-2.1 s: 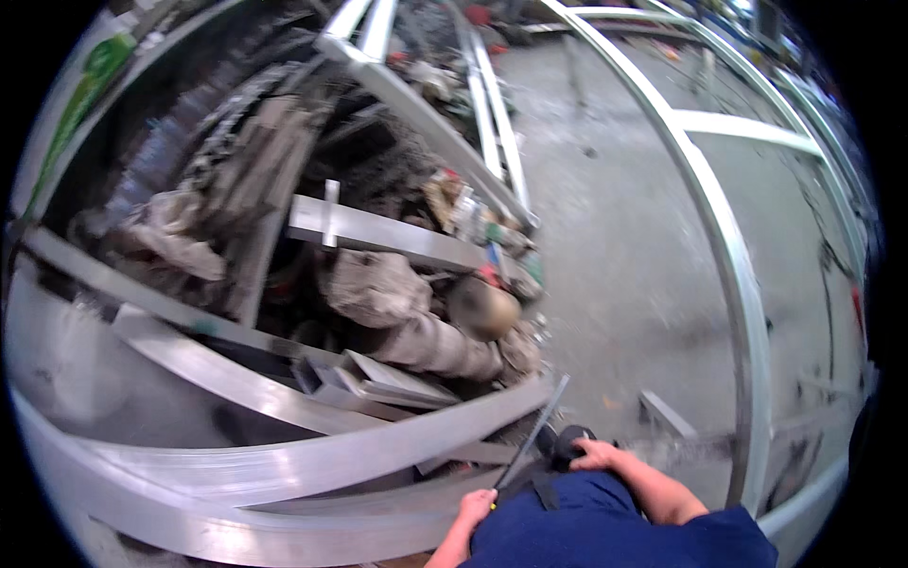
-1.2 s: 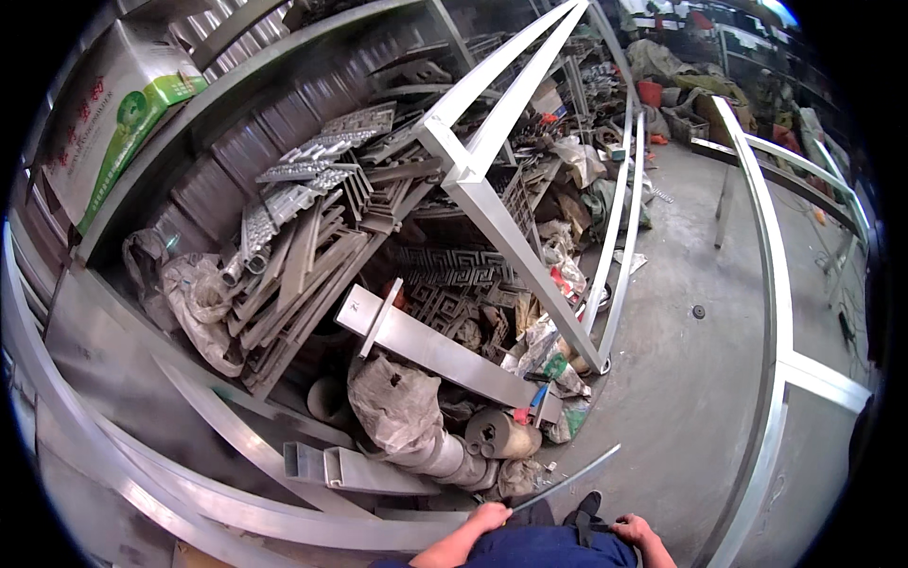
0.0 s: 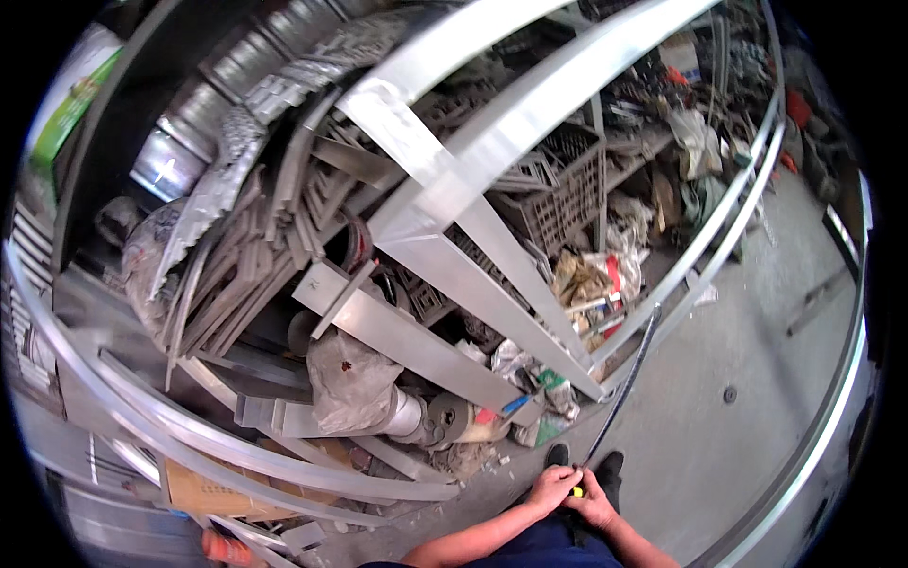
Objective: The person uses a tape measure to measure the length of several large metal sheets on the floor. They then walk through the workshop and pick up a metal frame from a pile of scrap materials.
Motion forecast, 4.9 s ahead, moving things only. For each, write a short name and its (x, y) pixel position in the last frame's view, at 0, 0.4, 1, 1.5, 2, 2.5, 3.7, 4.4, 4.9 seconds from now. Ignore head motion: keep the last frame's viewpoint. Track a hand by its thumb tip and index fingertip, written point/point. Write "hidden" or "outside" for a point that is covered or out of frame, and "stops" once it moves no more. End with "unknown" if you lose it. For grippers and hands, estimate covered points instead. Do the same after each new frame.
tape measure: (576, 491) (613, 454) (631, 442) (629, 454) (652, 450) (649, 457) (678, 408) (682, 386) (675, 421)
S-curved metal bar: hidden hidden hidden hidden hidden (260, 169) (288, 24) (286, 113) (274, 66)
embossed metal sheet: (312, 74) (312, 74) (312, 74) (312, 74) (312, 74) (312, 74) (279, 25) (306, 49) (283, 46)
long embossed metal sheet: (210, 196) (210, 196) (206, 206) (229, 192) (229, 192) (229, 192) (229, 192) (229, 192) (249, 159)
flat grey metal lattice piece: (184, 305) (184, 305) (188, 283) (172, 297) (177, 300) (170, 306) stops
left hand: (578, 473)/(575, 478) (525, 430)/(523, 427) (110, 348)/(109, 359) (156, 359)/(139, 364) (180, 357)/(176, 370) (266, 279)/(256, 286) (214, 20)/(208, 17) (255, 163)/(249, 156) (213, 99)/(211, 105)
right hand: (562, 501)/(574, 467) (617, 461)/(612, 442) (639, 436)/(634, 421) (633, 449)/(633, 433) (655, 447)/(656, 432) (651, 452)/(651, 435) (679, 408)/(679, 393) (686, 379)/(683, 367) (677, 416)/(676, 405)

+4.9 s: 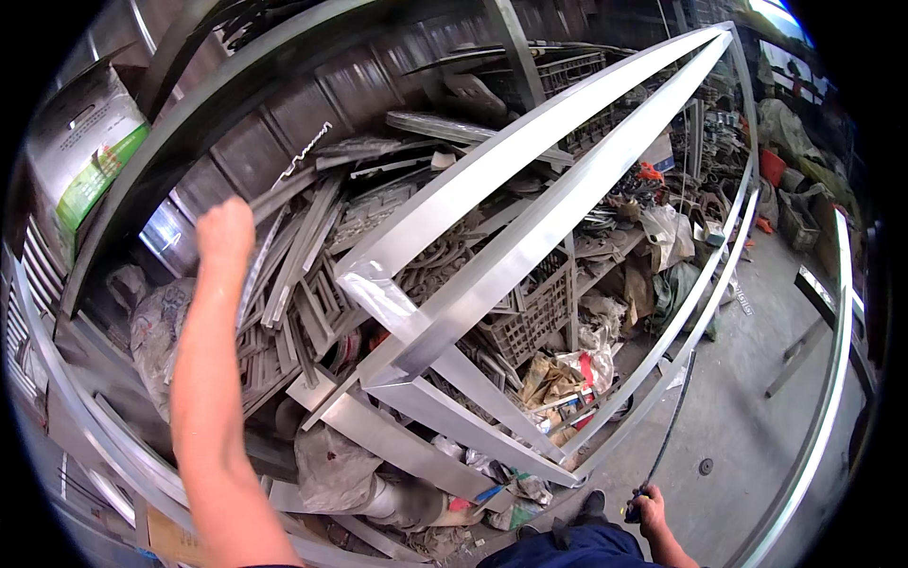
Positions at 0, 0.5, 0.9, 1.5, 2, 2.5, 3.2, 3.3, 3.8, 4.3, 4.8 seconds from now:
tape measure: (636, 506) (627, 482) (615, 474) (640, 498) (632, 505) (644, 490) (629, 482) (626, 480) (605, 498) (603, 484) (616, 495)
S-curved metal bar: (287, 189) (191, 249) (173, 370) (182, 345) (182, 345) (182, 345) (196, 320) (191, 326) (137, 365) (170, 294) (230, 256)
embossed metal sheet: (295, 163) (209, 198) (264, 237) (264, 237) (264, 237) (264, 237) (264, 237) (264, 237) (217, 272) (182, 227) (249, 262)
long embossed metal sheet: (260, 263) (222, 319) stops
square grey metal lattice panel: hidden (302, 256) (302, 256) (310, 240) (309, 237) (316, 204) (290, 247) stops
left hand: (233, 216)/(231, 220) (111, 365)/(114, 383) (133, 398)/(129, 408) (299, 296)/(291, 290) (287, 292)/(284, 296) (274, 223)/(267, 218) (172, 382)/(160, 368) (167, 386)/(156, 375) (91, 439)/(83, 432) (105, 388)/(105, 404) (127, 388)/(130, 394)
right hand: (637, 502)/(638, 492) (627, 476)/(627, 466) (613, 471)/(611, 461) (639, 492)/(641, 481) (634, 501)/(635, 491) (647, 486)/(647, 475) (630, 478)/(629, 467) (625, 476)/(624, 465) (601, 493)/(600, 483) (600, 483)/(601, 469) (614, 492)/(616, 481)

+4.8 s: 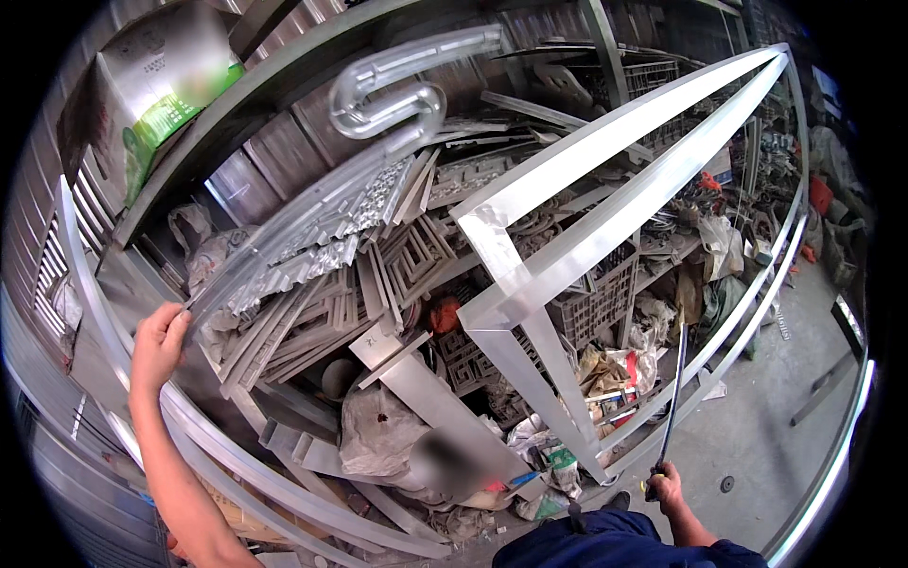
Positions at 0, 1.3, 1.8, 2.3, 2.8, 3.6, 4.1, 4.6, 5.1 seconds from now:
S-curved metal bar: (329, 192) (286, 310) (307, 317) (271, 340) (263, 339) (212, 290) (233, 180) (324, 175) (343, 156)
left hand: (185, 314)/(186, 322) (352, 325)/(358, 330) (457, 282)/(447, 283) (431, 285)/(421, 285) (405, 272)/(393, 276) (392, 387)/(382, 380) (214, 424)/(212, 415) (207, 354)/(207, 345) (216, 311)/(218, 298)

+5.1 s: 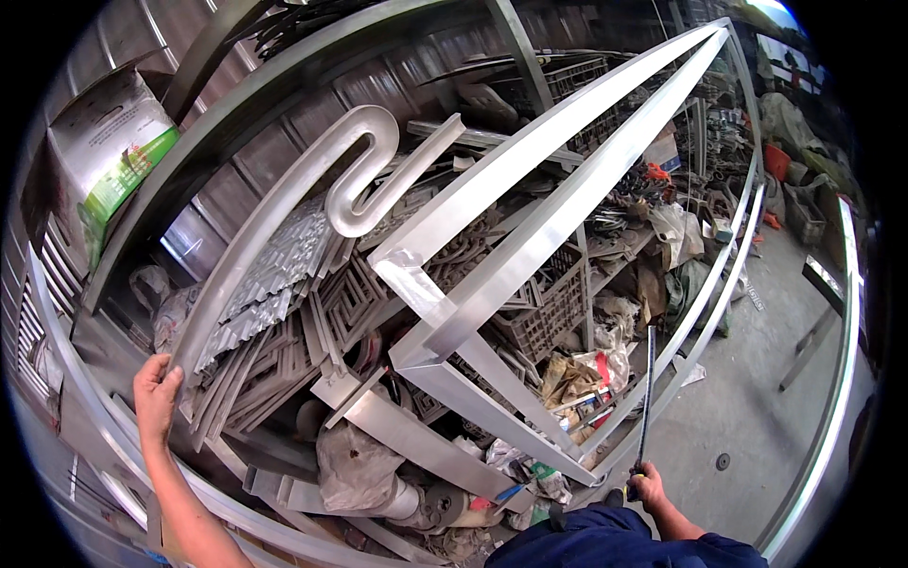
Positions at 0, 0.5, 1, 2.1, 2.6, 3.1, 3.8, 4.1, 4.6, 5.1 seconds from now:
S-curved metal bar: (270, 213) (275, 206) (154, 206) (193, 374) (205, 361) (189, 366) (154, 366) (140, 374) (143, 399) (203, 383)
left hand: (177, 372)/(177, 360) (182, 353)/(180, 341) (162, 376)/(159, 365) (246, 321)/(243, 318) (272, 312)/(271, 307) (266, 322)/(259, 320) (266, 346)/(254, 339) (265, 380)/(253, 374) (267, 390)/(258, 385) (281, 339)/(277, 332)

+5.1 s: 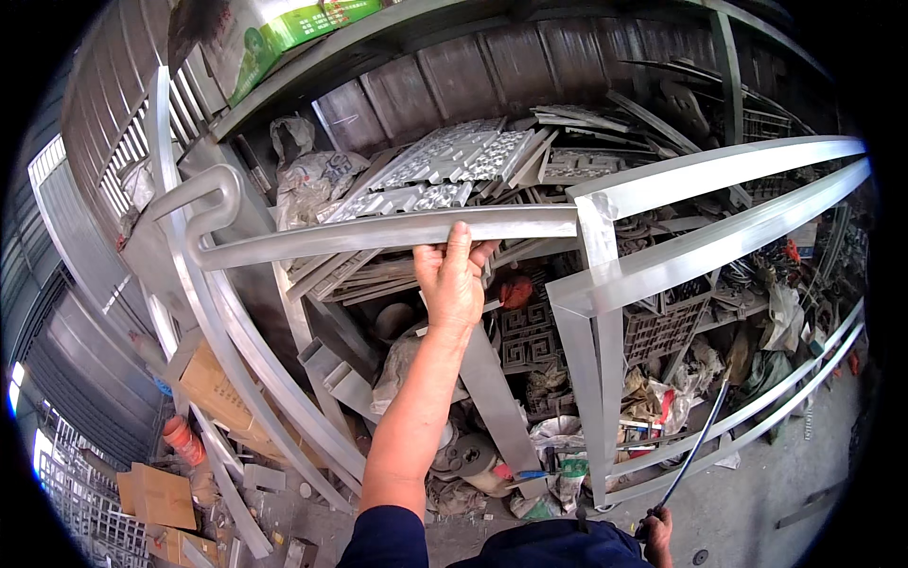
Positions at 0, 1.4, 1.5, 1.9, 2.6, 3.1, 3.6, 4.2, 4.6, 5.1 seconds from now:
S-curved metal bar: (348, 236) (397, 229) (399, 229) (398, 229) (395, 230) (394, 229) (396, 231) (393, 230) stops
left hand: (459, 225)/(455, 218) (480, 218)/(477, 208) (480, 218)/(477, 208) (480, 218)/(478, 209) (480, 218)/(476, 208) (481, 216)/(473, 207) (483, 219)/(475, 210) (482, 217)/(469, 205) (478, 219)/(465, 208) (478, 219)/(468, 212)
right hand: (649, 521)/(652, 513) (650, 528)/(655, 520) (650, 528)/(655, 520) (651, 529)/(656, 520) (651, 531)/(656, 522) (652, 529)/(657, 520) (649, 532)/(653, 523) (634, 564)/(636, 565) stops

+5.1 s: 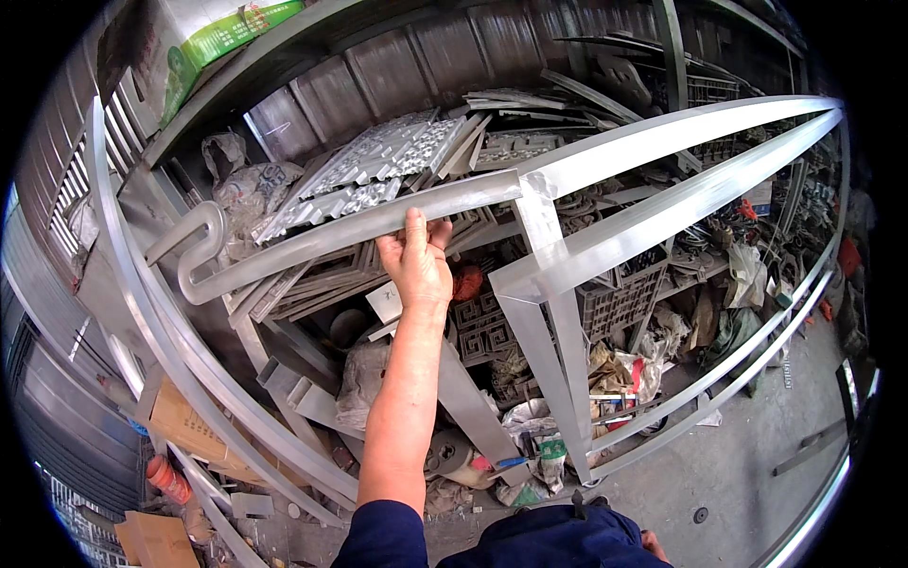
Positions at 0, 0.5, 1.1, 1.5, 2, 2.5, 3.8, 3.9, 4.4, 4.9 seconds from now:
S-curved metal bar: (322, 240) (320, 239) (327, 235) (325, 237) (324, 253) (222, 312) (366, 134) (383, 136) (367, 166) (359, 189)
left hand: (413, 212)/(403, 206) (418, 210)/(409, 208) (417, 209)/(409, 208) (416, 210)/(409, 208) (418, 238)/(408, 234) (358, 376)/(349, 363) (313, 292)/(314, 284) (332, 279)/(336, 268) (343, 175)/(350, 167) (317, 250)/(340, 235)

